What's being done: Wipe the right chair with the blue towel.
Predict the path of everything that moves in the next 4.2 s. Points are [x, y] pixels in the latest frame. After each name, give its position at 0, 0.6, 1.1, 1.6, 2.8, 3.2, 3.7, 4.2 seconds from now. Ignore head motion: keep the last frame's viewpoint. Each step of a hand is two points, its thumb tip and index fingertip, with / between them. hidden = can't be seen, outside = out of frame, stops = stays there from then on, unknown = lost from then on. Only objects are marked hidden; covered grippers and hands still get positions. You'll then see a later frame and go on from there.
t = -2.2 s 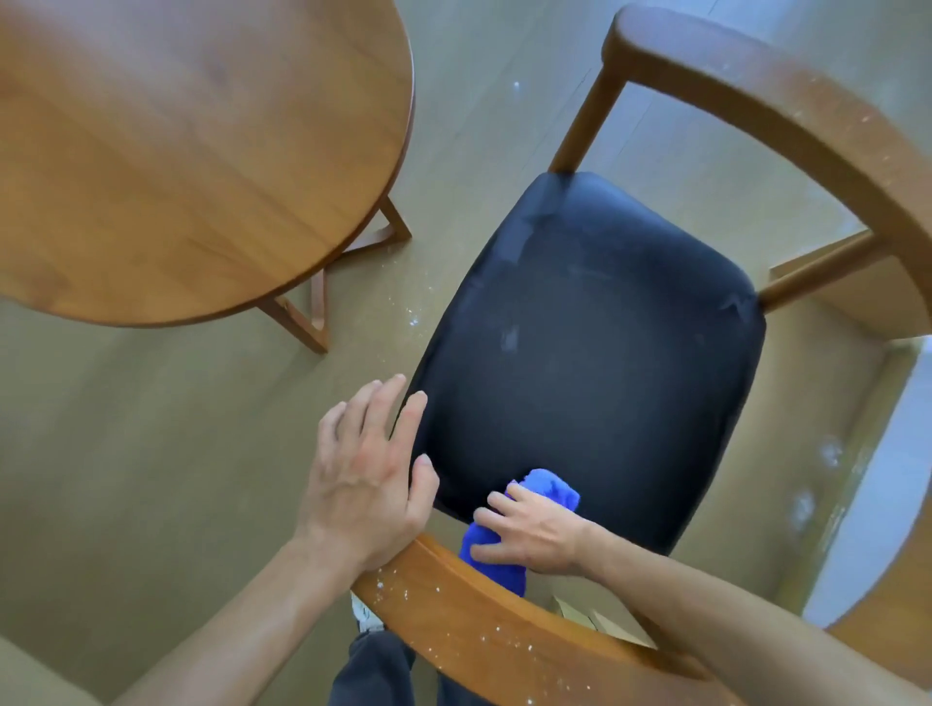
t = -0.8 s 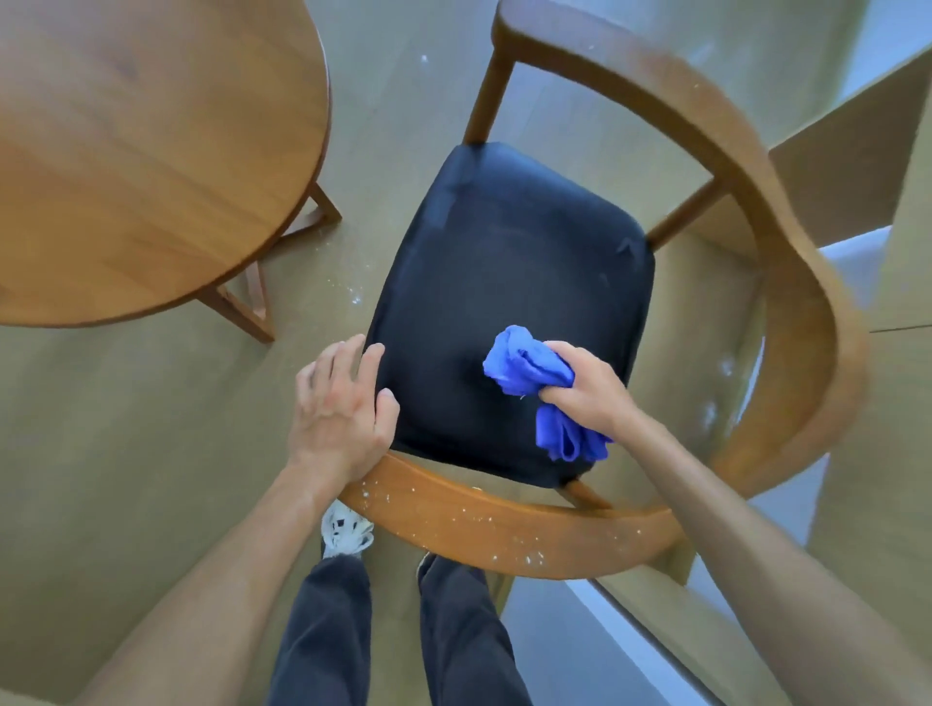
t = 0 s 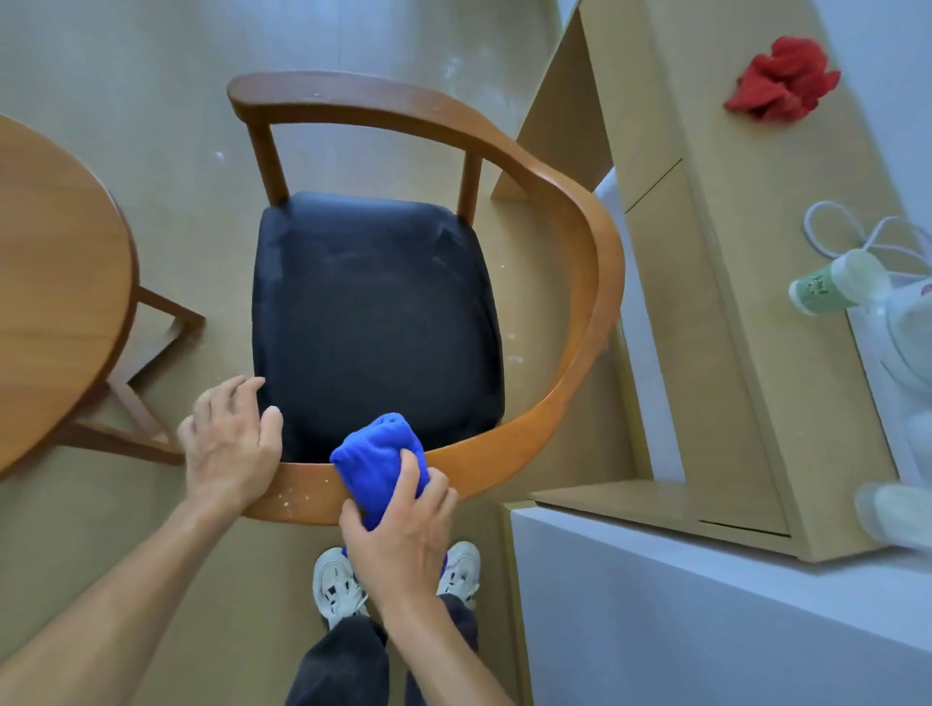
blue towel: [382, 472] [407, 475] [249, 491] [311, 487] [324, 479] [398, 489] [377, 491] [317, 263]
left hand: [268, 407]/[257, 379] [462, 494]/[441, 452] [262, 491]/[265, 457] [317, 501]/[330, 462] [358, 476]/[363, 454] [362, 443]/[364, 405] [368, 424]/[375, 402] [239, 196]/[298, 189]
right hand: [343, 502]/[397, 454] [499, 411]/[495, 417] [502, 407]/[493, 414] [493, 413]/[493, 389] [494, 413]/[494, 401] [430, 434]/[421, 426] [385, 459]/[395, 394] [409, 287]/[384, 242]

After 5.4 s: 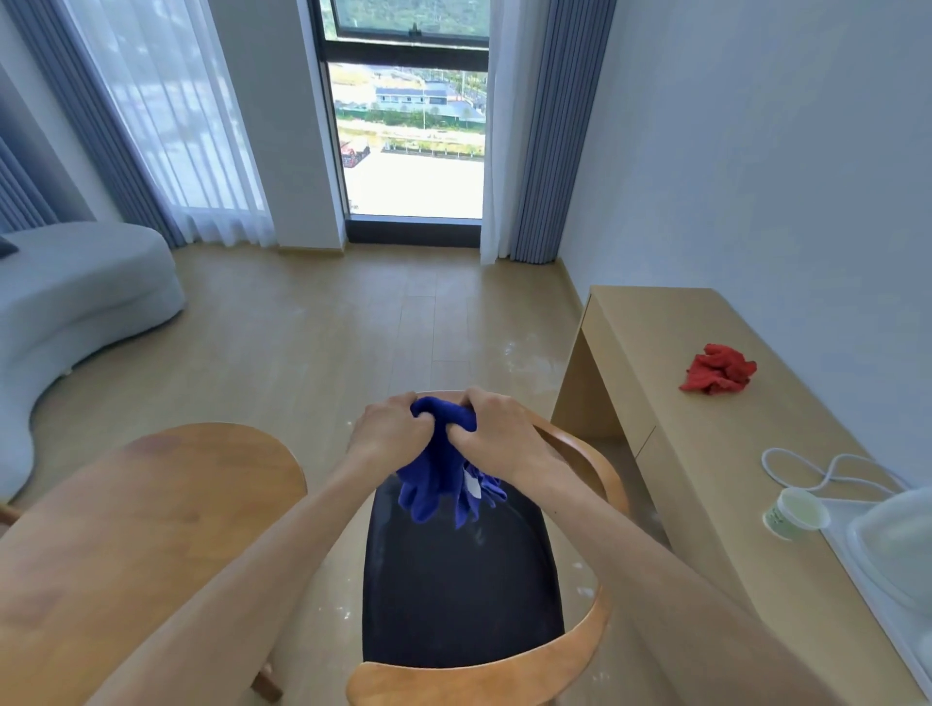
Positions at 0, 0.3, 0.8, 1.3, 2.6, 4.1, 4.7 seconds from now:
blue towel: [441, 463] [438, 459] [430, 461] [419, 431] [455, 524] [475, 491] [449, 466]
left hand: [419, 415]/[425, 419] [418, 418]/[436, 413] [434, 432]/[427, 390] [396, 396]/[386, 363] [404, 577]/[417, 544] [397, 540]/[384, 523] [398, 541]/[385, 524]
right hand: [454, 418]/[458, 413] [425, 426]/[437, 411] [438, 428]/[446, 379] [445, 478]/[443, 435] [478, 565]/[462, 537] [482, 491]/[464, 480] [451, 466]/[449, 446]

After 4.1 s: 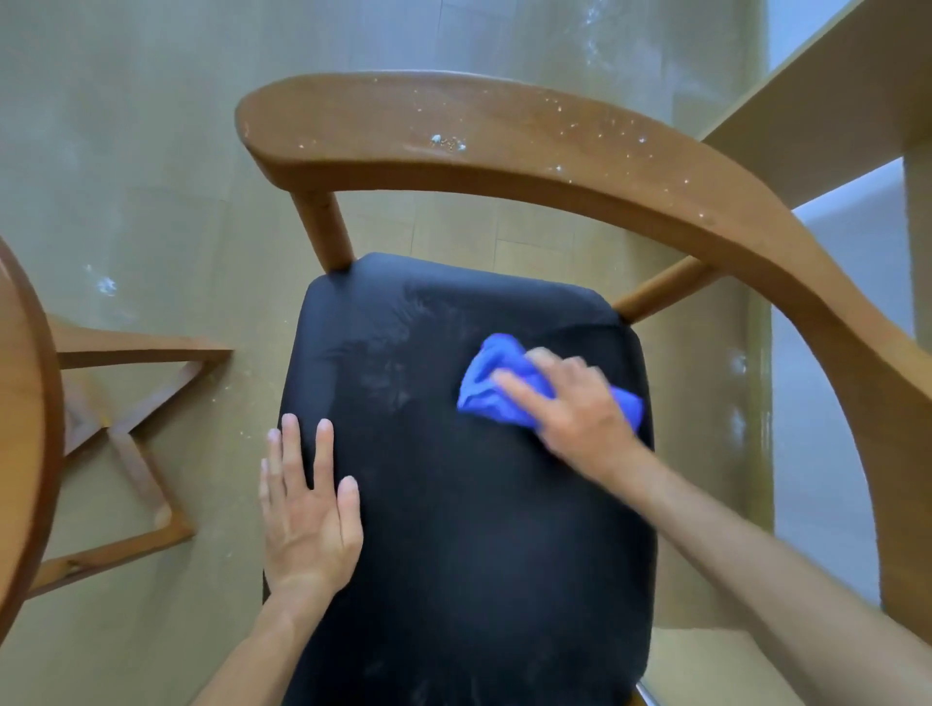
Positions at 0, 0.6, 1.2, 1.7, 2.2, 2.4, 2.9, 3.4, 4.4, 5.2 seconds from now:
blue towel: [533, 387] [480, 318] [568, 303] [319, 468] [309, 503] [353, 390] [346, 562] [367, 681] [344, 579] [385, 697]
left hand: [341, 476]/[314, 425] [344, 478]/[315, 426] [340, 502]/[308, 450] [360, 569]/[296, 499] [367, 560]/[271, 532] [362, 565]/[248, 542] [301, 662]/[284, 549] [222, 537]/[207, 491] [385, 600]/[405, 525] outside/[443, 676]
right hand: [549, 388]/[512, 358] [484, 321]/[486, 265] [566, 334]/[595, 279] [362, 451]/[320, 444] [356, 497]/[314, 480] [390, 356]/[355, 351] [400, 527]/[346, 525] [423, 650]/[365, 648] [529, 463]/[543, 413] [529, 459]/[544, 406]

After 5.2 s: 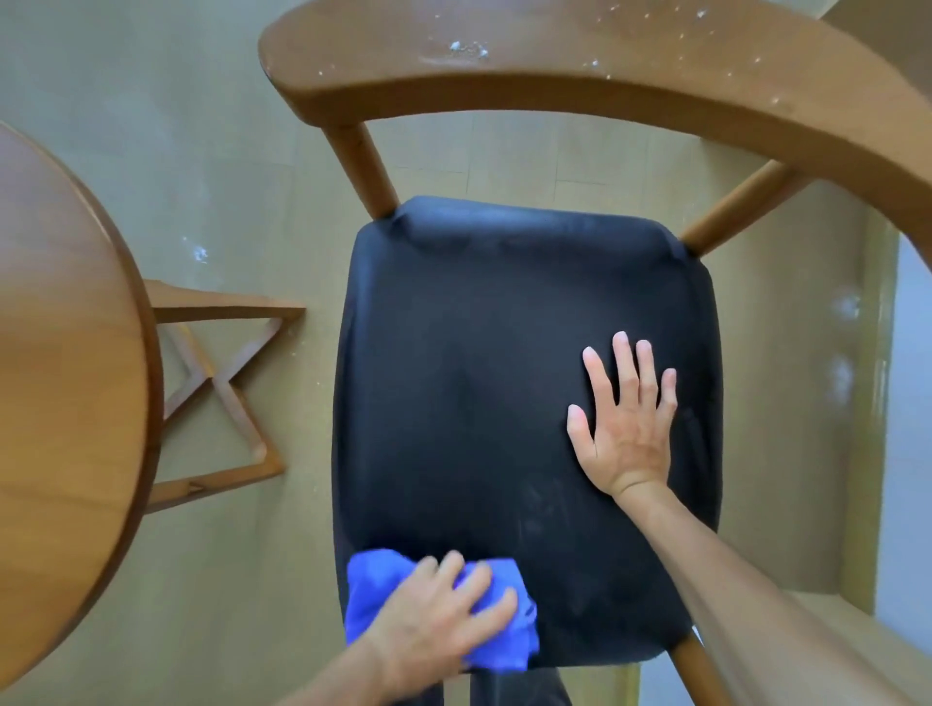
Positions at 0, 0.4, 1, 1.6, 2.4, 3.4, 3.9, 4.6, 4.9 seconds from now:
blue towel: [440, 610] [411, 343] [427, 566] [497, 643] [507, 419] [587, 600] [412, 663] [540, 578] [712, 428]
left hand: [472, 624]/[492, 598] [445, 332]/[443, 281] [457, 573]/[477, 547] [495, 688]/[536, 661] [387, 438]/[383, 385] [410, 458]/[419, 402] [429, 471]/[424, 391] [430, 484]/[421, 393] [433, 499]/[425, 393]
right hand: [579, 403]/[595, 348] [579, 402]/[597, 348] [580, 401]/[596, 349] [582, 405]/[593, 355] [519, 469]/[486, 402] [622, 641]/[577, 590] [432, 655]/[413, 666] [571, 571]/[520, 564] [735, 465]/[739, 433]

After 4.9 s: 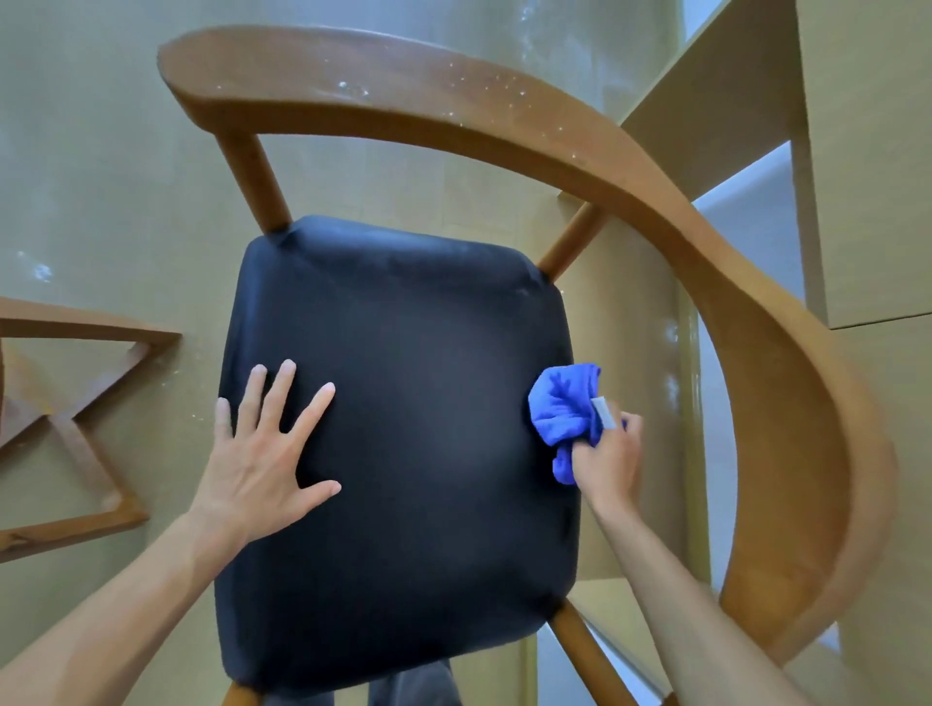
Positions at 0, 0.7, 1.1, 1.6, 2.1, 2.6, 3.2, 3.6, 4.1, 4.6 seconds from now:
blue towel: [568, 415] [312, 271] [585, 383] [568, 320] [532, 540] [701, 114] [655, 127] [608, 153] [196, 85] [621, 142]
left hand: [326, 502]/[318, 396] [337, 496]/[324, 385] [334, 502]/[327, 390] [328, 501]/[323, 398] [325, 531]/[326, 410] [312, 443]/[301, 374] [732, 136]/[720, 79] [647, 195]/[634, 152] [188, 23]/outside [647, 161]/[644, 147]
right hand: [586, 442]/[587, 416] [338, 300]/[317, 261] [591, 394]/[600, 379] [575, 327]/[585, 304] [523, 548]/[546, 524] [662, 132]/[756, 83] [746, 178]/[717, 148] [682, 221]/[695, 237] [705, 196]/[699, 208] [692, 209]/[690, 216]

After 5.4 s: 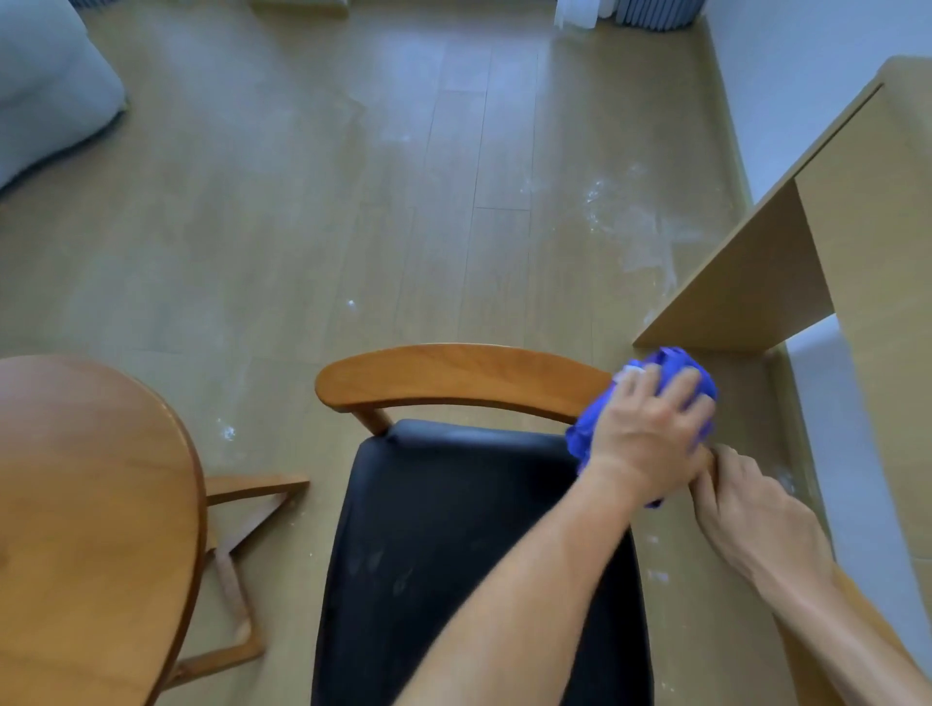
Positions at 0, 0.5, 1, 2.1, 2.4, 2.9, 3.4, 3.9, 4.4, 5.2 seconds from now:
blue towel: [644, 413] [538, 381] [445, 353] [667, 428] [464, 366] [473, 372] [494, 614] hidden hidden hidden
right hand: [701, 459]/[719, 463] [701, 452]/[720, 461] [702, 449]/[714, 467] [681, 496]/[713, 468] [688, 488]/[710, 456] [686, 480]/[711, 453] [573, 606]/[561, 453] unknown

